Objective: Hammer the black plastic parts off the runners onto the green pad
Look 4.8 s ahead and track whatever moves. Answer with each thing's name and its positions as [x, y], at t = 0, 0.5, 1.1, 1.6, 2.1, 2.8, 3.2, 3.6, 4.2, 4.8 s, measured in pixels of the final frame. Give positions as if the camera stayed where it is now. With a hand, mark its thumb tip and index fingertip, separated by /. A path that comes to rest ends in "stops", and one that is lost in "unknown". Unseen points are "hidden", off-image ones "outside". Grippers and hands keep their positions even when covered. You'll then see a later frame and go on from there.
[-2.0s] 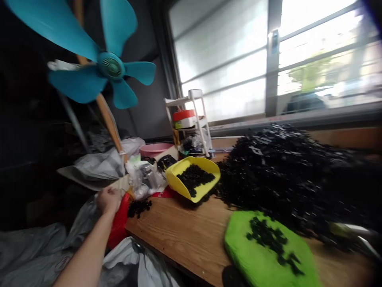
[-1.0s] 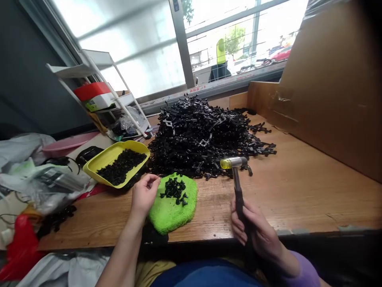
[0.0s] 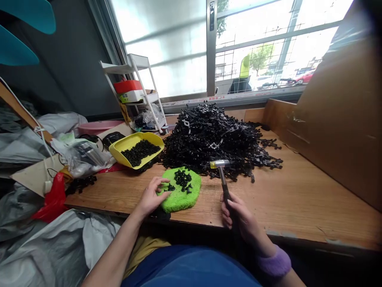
hammer with yellow-tipped head and black handle: [226, 194] [225, 193] [225, 192] [223, 193] [244, 194] [255, 195] [250, 193] [247, 191] [242, 191] [233, 189]
black branched plastic runner: hidden hidden hidden hidden hidden hidden [215, 127] [193, 128] [138, 191] [138, 193]
left hand: [171, 192]/[172, 182] [173, 191]/[173, 191] [163, 192]/[165, 192] [169, 184]/[169, 184] [171, 174]/[168, 173] [245, 160]/[248, 165] [220, 123]/[219, 125] [197, 123]/[194, 125] [138, 182]/[139, 183] [138, 189]/[139, 188]
right hand: [228, 199]/[224, 201] [227, 198]/[222, 200] [227, 200]/[222, 202] [226, 200]/[221, 201] [244, 197]/[237, 197] [256, 198]/[247, 197] [250, 197]/[242, 196] [247, 197]/[239, 196] [237, 199]/[235, 197] [232, 197]/[230, 196]

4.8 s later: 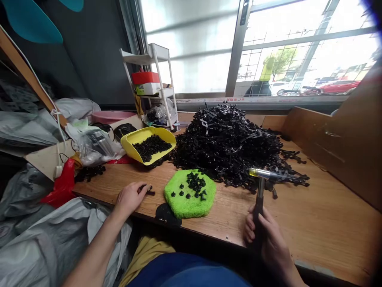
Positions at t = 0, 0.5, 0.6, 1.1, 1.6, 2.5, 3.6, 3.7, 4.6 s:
hammer with yellow-tipped head and black handle: [258, 205] [257, 205] [256, 205] [255, 206] [241, 203] [200, 191] [217, 193] [217, 193] [215, 189]
black branched plastic runner: [147, 191] [153, 189] [155, 188] [165, 190] [168, 191] [167, 188] [175, 182] stops
left hand: [148, 187]/[148, 185] [159, 188]/[155, 184] [160, 188]/[158, 186] [168, 187]/[170, 182] [171, 189]/[171, 185] [171, 187]/[170, 184] [176, 181]/[175, 178] [177, 181]/[175, 179] [180, 182]/[173, 181]
right hand: [258, 213]/[254, 212] [255, 213]/[251, 211] [254, 213]/[250, 211] [255, 213]/[250, 212] [246, 210]/[234, 205] [207, 199]/[210, 208] [225, 198]/[220, 207] [225, 198]/[220, 207] [220, 198]/[221, 207]

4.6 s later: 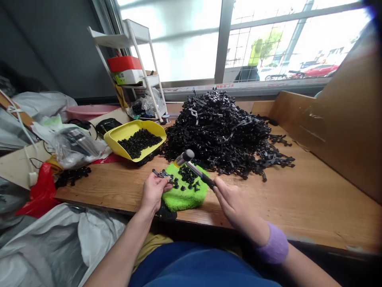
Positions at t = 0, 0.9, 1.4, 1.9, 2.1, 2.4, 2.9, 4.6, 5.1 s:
hammer with yellow-tipped head and black handle: [207, 180] [206, 184] [203, 181] [197, 180] [196, 180] [214, 181] [220, 189] [275, 191] [288, 197]
black branched plastic runner: [167, 178] [170, 183] [170, 183] [171, 184] [169, 185] [167, 198] [174, 199] hidden hidden
left hand: [171, 177]/[164, 176] [172, 181]/[174, 178] [172, 182]/[172, 178] [173, 183]/[172, 179] [174, 182]/[173, 178] [166, 194]/[168, 187] [173, 198]/[175, 191] unknown
right hand: [212, 189]/[214, 197] [216, 190]/[216, 198] [211, 186]/[211, 195] [209, 184]/[211, 189] [207, 184]/[210, 191] [222, 186]/[225, 197] [230, 196]/[234, 208] [279, 195]/[272, 202] [290, 197]/[282, 201]

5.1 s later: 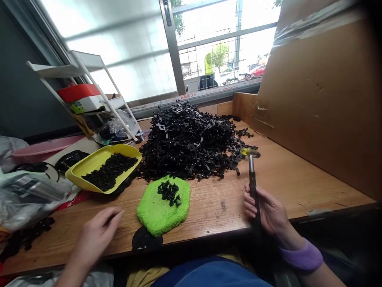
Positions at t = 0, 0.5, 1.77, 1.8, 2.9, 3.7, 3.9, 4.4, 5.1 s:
hammer with yellow-tipped head and black handle: [253, 187] [249, 185] [245, 185] [246, 185] [250, 184] [257, 181] [257, 180] [254, 180] [248, 182]
black branched plastic runner: hidden hidden hidden hidden hidden [224, 152] [208, 141] [183, 142] [126, 200]
left hand: [125, 216]/[124, 214] [168, 221]/[167, 194] [147, 200]/[147, 202] [148, 198]/[147, 202] [152, 209]/[147, 208] [222, 151]/[227, 151] [209, 140]/[210, 140] [184, 140]/[184, 141] [125, 200]/[126, 198]

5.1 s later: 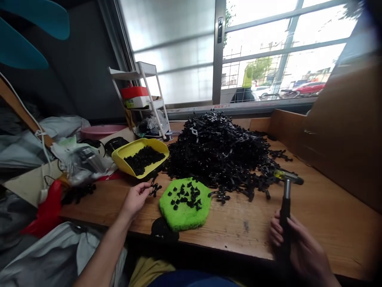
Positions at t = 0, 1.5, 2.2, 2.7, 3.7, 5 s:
hammer with yellow-tipped head and black handle: [285, 209] [282, 211] [253, 202] [200, 201] [202, 195] [204, 202]
black branched plastic runner: [155, 187] [169, 202] [171, 205] [170, 204] stops
left hand: [155, 187]/[154, 186] [170, 204]/[169, 199] [171, 200]/[167, 203] [171, 200]/[168, 202] [170, 201]/[166, 201] [170, 198]/[163, 202]
right hand: [287, 221]/[281, 218] [281, 218]/[277, 216] [254, 210]/[250, 215] [209, 207]/[212, 215] [210, 202]/[212, 211] [212, 210]/[215, 218]

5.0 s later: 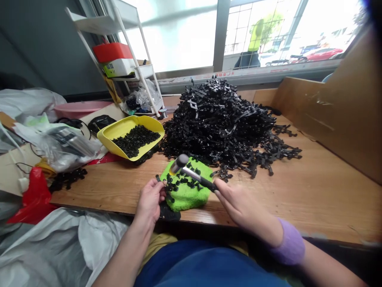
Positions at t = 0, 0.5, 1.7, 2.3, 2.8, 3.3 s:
hammer with yellow-tipped head and black handle: [205, 183] [204, 185] [186, 174] [202, 165] [200, 167] [197, 169]
black branched plastic runner: [168, 185] [167, 188] [163, 190] [161, 166] [166, 164] [164, 164]
left hand: [168, 181]/[161, 186] [167, 183]/[164, 184] [167, 182]/[166, 183] [159, 165]/[157, 164] [164, 163]/[160, 161] [162, 163]/[159, 163]
right hand: [215, 192]/[218, 199] [216, 192]/[219, 198] [197, 176]/[201, 182] [208, 169]/[212, 178] [206, 173]/[210, 180] [205, 174]/[209, 182]

